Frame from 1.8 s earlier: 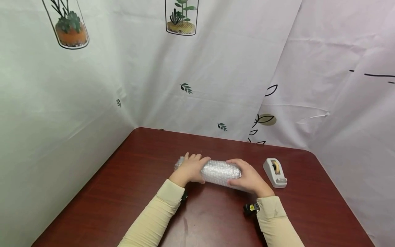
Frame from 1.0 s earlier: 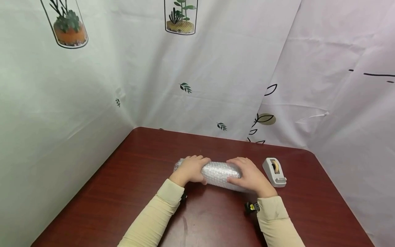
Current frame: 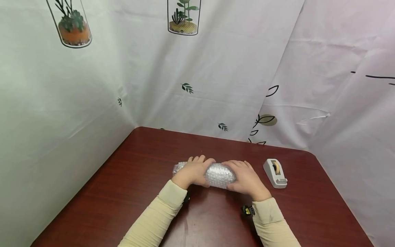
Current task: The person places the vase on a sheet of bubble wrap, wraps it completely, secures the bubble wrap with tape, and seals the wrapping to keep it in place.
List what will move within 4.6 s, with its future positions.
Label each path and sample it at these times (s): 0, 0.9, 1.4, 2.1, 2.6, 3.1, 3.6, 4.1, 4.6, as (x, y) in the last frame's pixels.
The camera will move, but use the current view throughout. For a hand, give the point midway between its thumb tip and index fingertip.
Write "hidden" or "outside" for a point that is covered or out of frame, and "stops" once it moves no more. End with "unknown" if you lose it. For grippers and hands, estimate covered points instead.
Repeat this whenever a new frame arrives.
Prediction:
bubble-wrapped vase: (212, 174) (214, 170) (214, 168) (212, 167) stops
left hand: (209, 175) (212, 170) (211, 169) (211, 165) (210, 165) (209, 166) (208, 167) (204, 171) (201, 169)
right hand: (223, 177) (222, 171) (221, 171) (221, 167) (221, 165) (225, 169) (222, 168) (222, 167) (223, 165)

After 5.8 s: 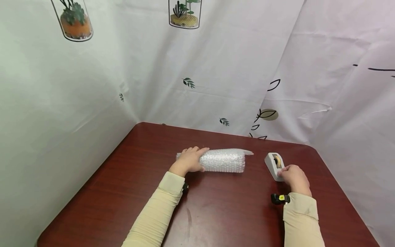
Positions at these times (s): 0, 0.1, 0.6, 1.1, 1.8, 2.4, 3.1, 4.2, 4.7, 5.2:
piece of clear tape: hidden hidden (280, 170) (284, 172) (280, 167) (276, 162) (227, 162) (225, 162) (226, 164) hidden

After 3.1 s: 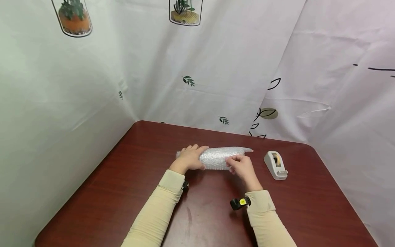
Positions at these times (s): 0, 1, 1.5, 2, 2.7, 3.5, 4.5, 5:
bubble-wrapped vase: (212, 158) (211, 158) (212, 158) (212, 158) (212, 158) (216, 153) (222, 152) hidden
left hand: (204, 158) (204, 159) (204, 158) (204, 158) (204, 158) (207, 152) (219, 159) unknown
right hand: (225, 162) (225, 168) (225, 172) (259, 153) (239, 155) (238, 160) (229, 167) unknown

